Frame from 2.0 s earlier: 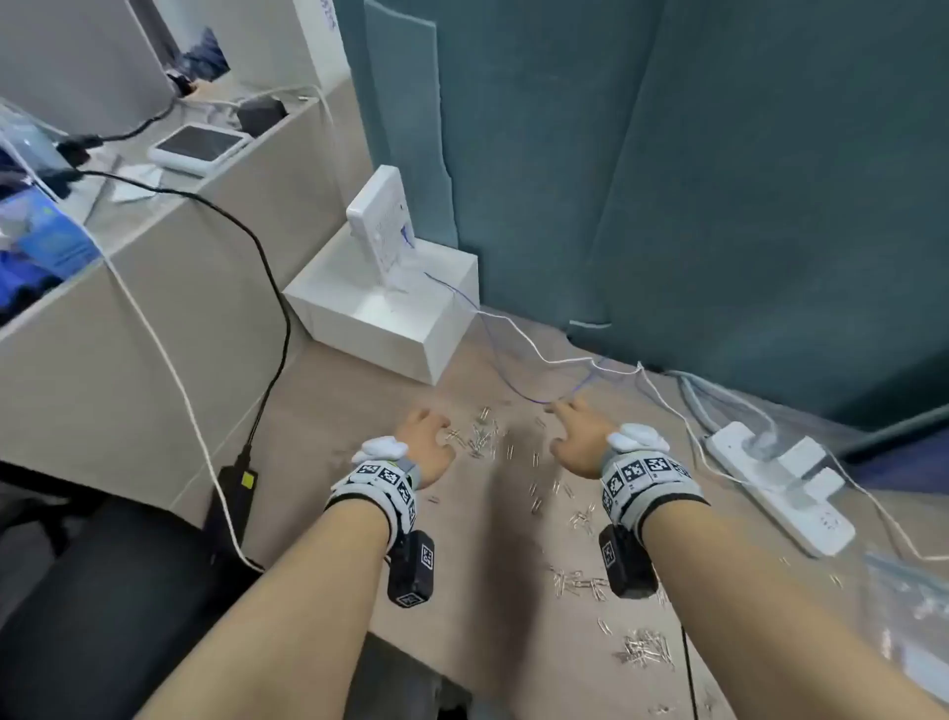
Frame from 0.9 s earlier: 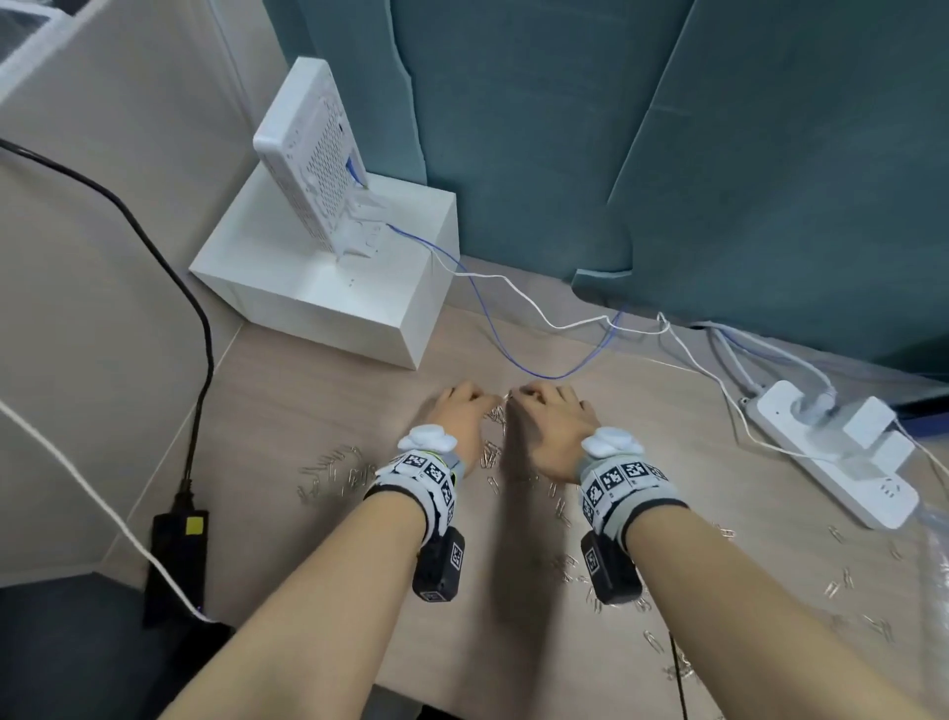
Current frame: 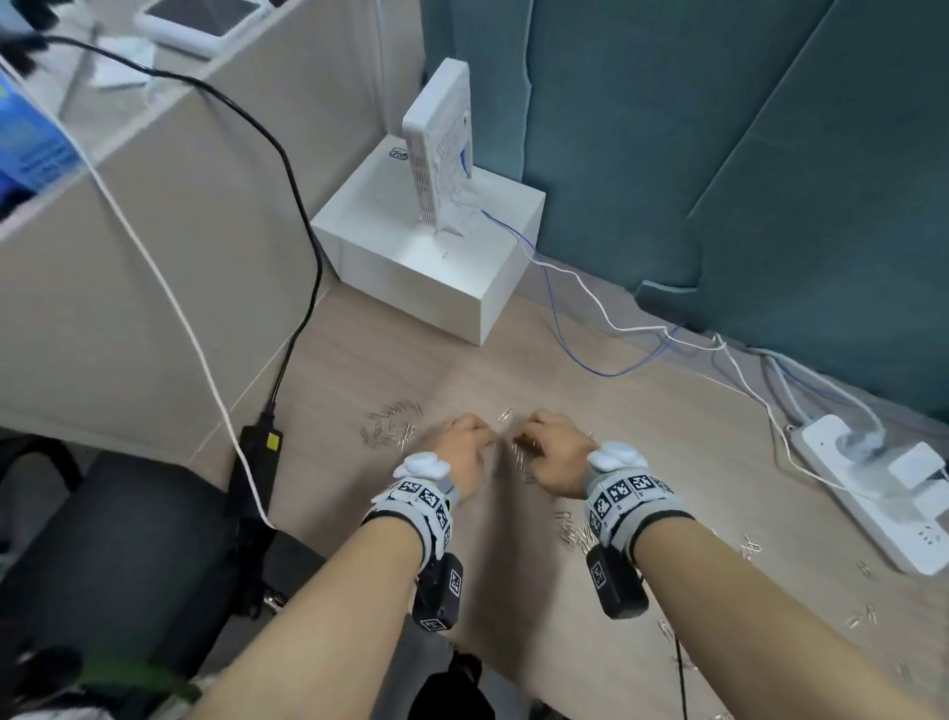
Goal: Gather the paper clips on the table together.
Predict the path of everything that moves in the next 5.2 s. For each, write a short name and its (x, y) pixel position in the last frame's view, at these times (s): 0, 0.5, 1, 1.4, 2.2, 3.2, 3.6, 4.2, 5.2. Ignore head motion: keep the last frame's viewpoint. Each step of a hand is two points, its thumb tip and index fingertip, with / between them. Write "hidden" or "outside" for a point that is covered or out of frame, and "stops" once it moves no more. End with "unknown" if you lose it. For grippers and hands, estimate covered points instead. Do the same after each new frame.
silver paper clips: (517, 457) (492, 458) (538, 488) (535, 494) (507, 493) (535, 500) (566, 516) (608, 531) (635, 556)
left hand: (467, 458)/(497, 441) (420, 476)/(439, 446) (410, 520)/(381, 494) (473, 499)/(481, 484) (403, 453)/(382, 409) (491, 458)/(490, 410) (527, 515)/(537, 459) (570, 504)/(576, 485) (594, 509)/(627, 505)
right hand: (529, 462)/(514, 442) (522, 483)/(497, 441) (577, 501)/(557, 457) (570, 515)/(543, 471) (515, 471)/(495, 430) (568, 488)/(545, 454) (570, 493)/(550, 471) (631, 527)/(613, 506) (672, 567)/(641, 518)

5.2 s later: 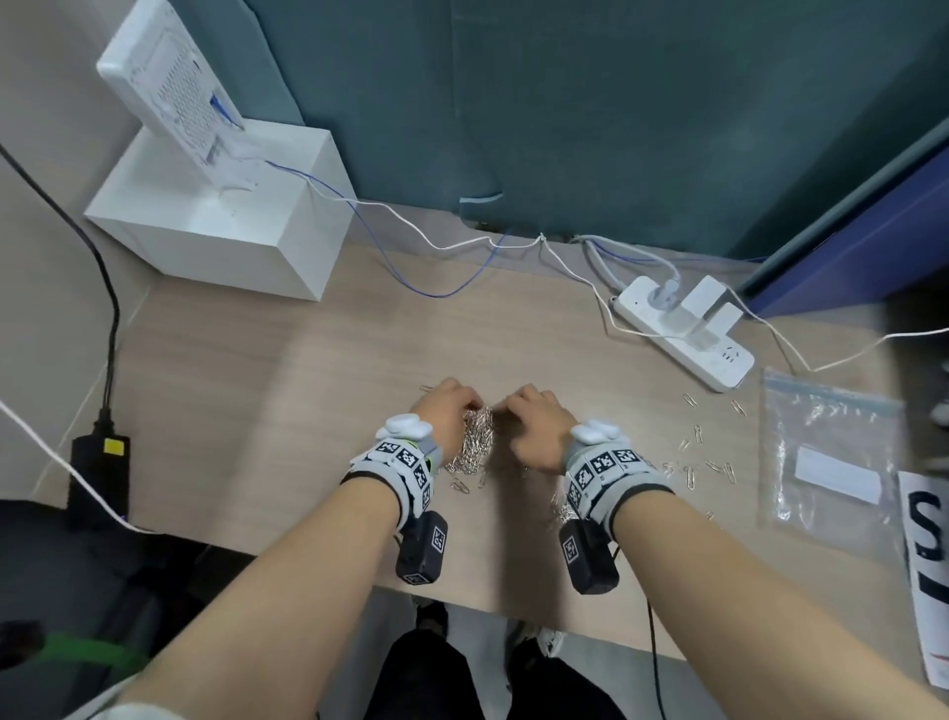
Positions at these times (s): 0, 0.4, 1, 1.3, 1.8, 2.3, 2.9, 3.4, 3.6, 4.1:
silver paper clips: (474, 441) (499, 446) (508, 425) (508, 425) (630, 520) (643, 531) (598, 511) (551, 493) (549, 492) (550, 510)
left hand: (450, 417)/(481, 405) (450, 426)/(475, 409) (669, 425)/(707, 398) (662, 446)/(703, 434) (630, 474)/(677, 467) (654, 486)/(695, 489) (594, 485)/(629, 494) (577, 446)/(609, 427) (558, 453)/(582, 451) (546, 492)/(572, 491)
right hand: (520, 444)/(493, 412) (545, 443)/(526, 428) (723, 451)/(735, 400) (716, 490)/(710, 446) (696, 526)/(699, 493) (684, 549)/(681, 515) (625, 550)/(623, 520) (616, 528)/(636, 494) (578, 520)/(592, 483) (598, 548)/(593, 522)

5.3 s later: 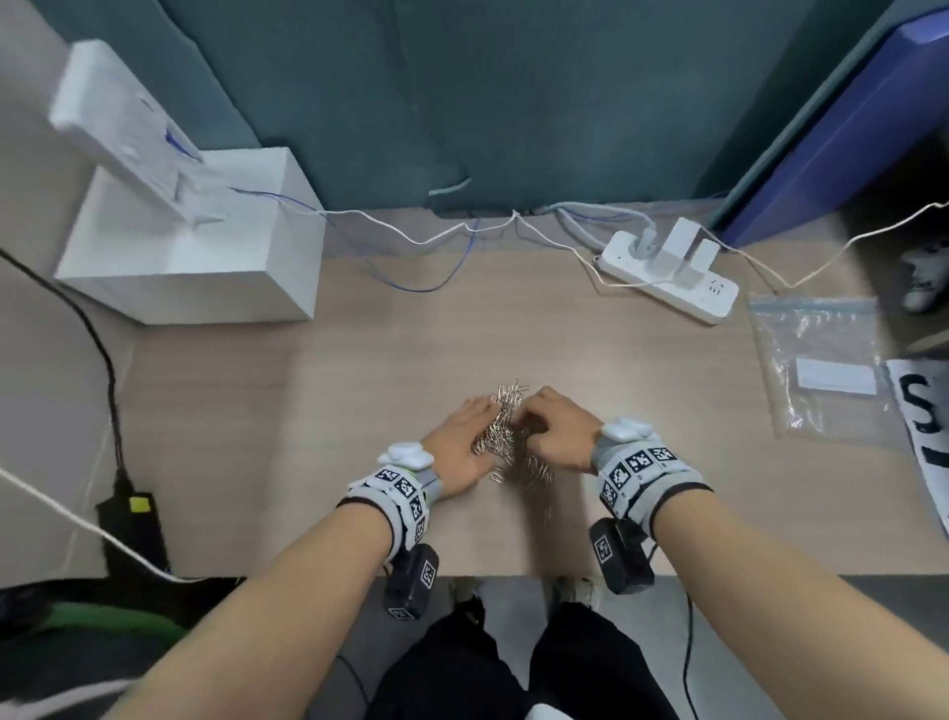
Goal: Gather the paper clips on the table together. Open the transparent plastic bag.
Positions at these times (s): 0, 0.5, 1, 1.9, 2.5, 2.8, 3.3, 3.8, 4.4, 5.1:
silver paper clips: (506, 434) (494, 426) (499, 423) (499, 426) (470, 413) stops
transparent zip plastic bag: (826, 368) (826, 368) (826, 368) (826, 368) (826, 368) (825, 364) (797, 416) (708, 409) (638, 427) (647, 428)
left hand: (497, 459)/(493, 402) (446, 440)/(438, 419) (473, 428)/(479, 430) (463, 406)/(483, 391) (586, 362)/(606, 350) (719, 371)/(740, 353) (748, 389)/(744, 384) (671, 406)/(670, 400) (596, 422)/(604, 422) (588, 399)/(596, 380)
right hand: (534, 441)/(512, 429) (527, 476)/(514, 483) (527, 452)/(523, 464) (523, 412)/(503, 379) (692, 354)/(698, 336) (796, 414)/(792, 360) (766, 389)/(771, 395) (674, 396)/(677, 400) (609, 404)/(614, 419) (638, 408)/(646, 391)

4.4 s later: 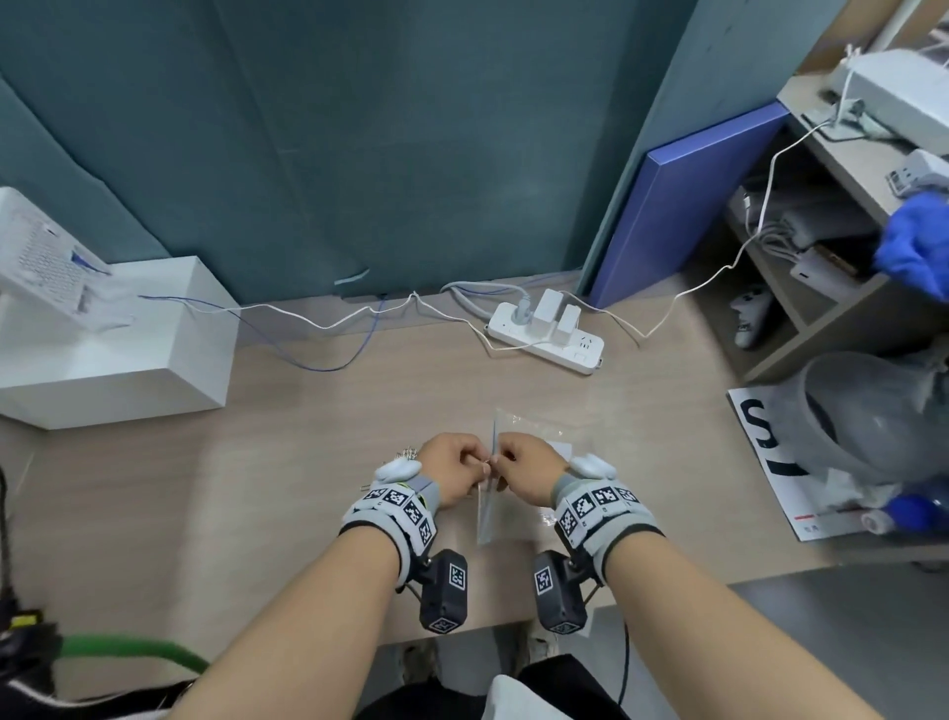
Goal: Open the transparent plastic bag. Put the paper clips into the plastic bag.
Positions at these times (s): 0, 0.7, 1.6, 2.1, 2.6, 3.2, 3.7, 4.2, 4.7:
silver paper clips: (386, 479) (386, 479) (386, 479) (386, 479) (386, 479) (436, 488) (430, 488) (449, 494) (443, 483)
transparent zip plastic bag: (526, 475) (529, 475) (514, 450) (517, 447) (520, 447) (514, 449) (516, 449) (532, 454) (531, 458)
left hand: (484, 475)/(489, 474) (471, 454)/(472, 436) (449, 448)/(485, 437) (499, 476)/(493, 416) (445, 468)/(429, 438) (416, 486)/(415, 473) (422, 451)/(425, 449) (463, 442)/(461, 437) (445, 491)/(436, 471)
right hand: (493, 457)/(498, 470) (511, 457)/(514, 441) (546, 436)/(526, 419) (540, 455)/(530, 418) (534, 444)/(516, 416) (499, 449)/(488, 415) (503, 443)/(496, 414) (519, 445)/(511, 418) (518, 448)/(509, 422)

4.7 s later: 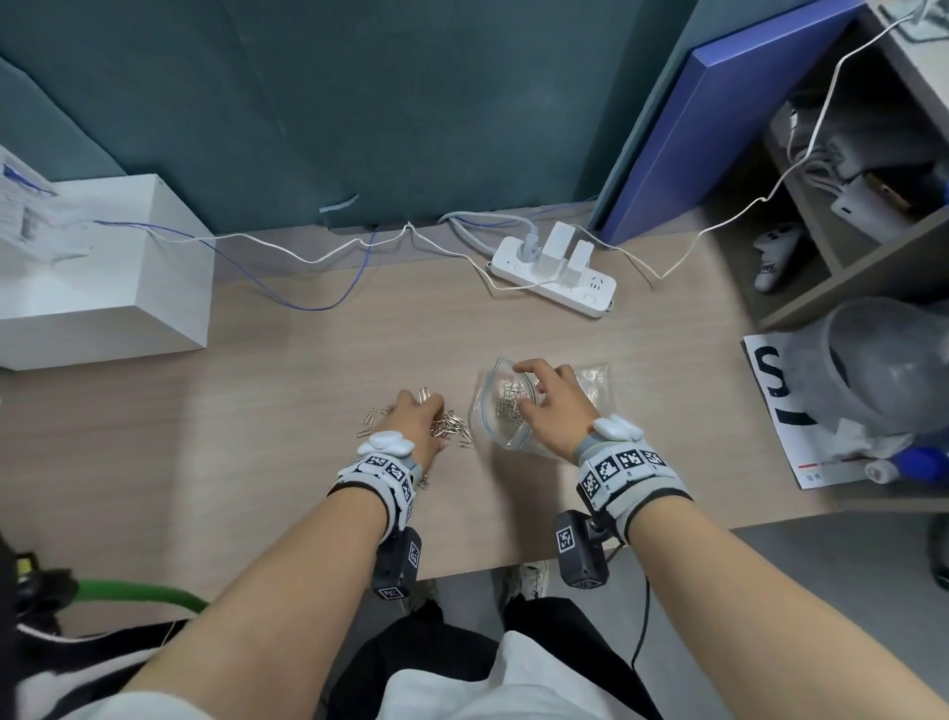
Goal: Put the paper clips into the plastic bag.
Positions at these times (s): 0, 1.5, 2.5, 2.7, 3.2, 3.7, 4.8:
silver paper clips: (443, 430) (450, 440) (432, 433) (438, 442) (440, 443) (519, 403) (438, 437)
left hand: (445, 438)/(435, 418) (448, 442)/(454, 419) (443, 455)/(431, 411) (437, 441)/(435, 423) (446, 411)/(448, 405) (481, 415)/(474, 393) (441, 472)/(439, 411)
right hand: (523, 397)/(514, 369) (526, 401)/(515, 372) (523, 401)/(513, 372) (526, 401)/(515, 372) (527, 400)/(517, 370) (547, 402)/(531, 368) (535, 388)/(521, 353)

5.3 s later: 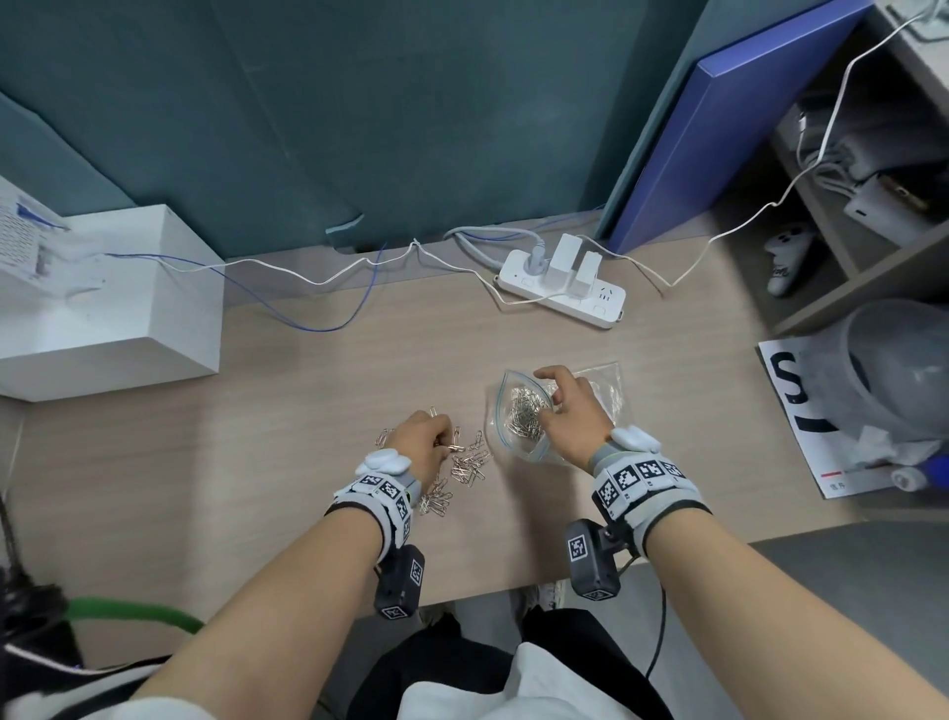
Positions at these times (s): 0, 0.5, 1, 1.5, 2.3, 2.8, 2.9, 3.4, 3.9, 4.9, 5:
silver paper clips: (457, 463) (520, 414) (464, 468) (446, 467) (523, 419) (531, 423) (531, 423) (448, 473) (463, 473) (445, 467) (446, 460)
left hand: (444, 454)/(445, 449) (509, 425)/(508, 409) (472, 463)/(476, 458) (453, 505)/(452, 438) (515, 424)/(512, 417) (485, 461)/(484, 428) (489, 469)/(490, 439) (433, 435)/(445, 412) (464, 449)/(482, 437) (435, 461)/(446, 455) (439, 455)/(449, 451)
right hand: (546, 411)/(534, 376) (552, 411)/(537, 374) (565, 411)/(549, 374) (547, 409)/(537, 374) (554, 418)/(539, 379) (565, 417)/(549, 380) (567, 417)/(551, 380) (552, 412)/(541, 376) (557, 418)/(543, 381) (550, 423)/(535, 384) (551, 423)/(536, 385)

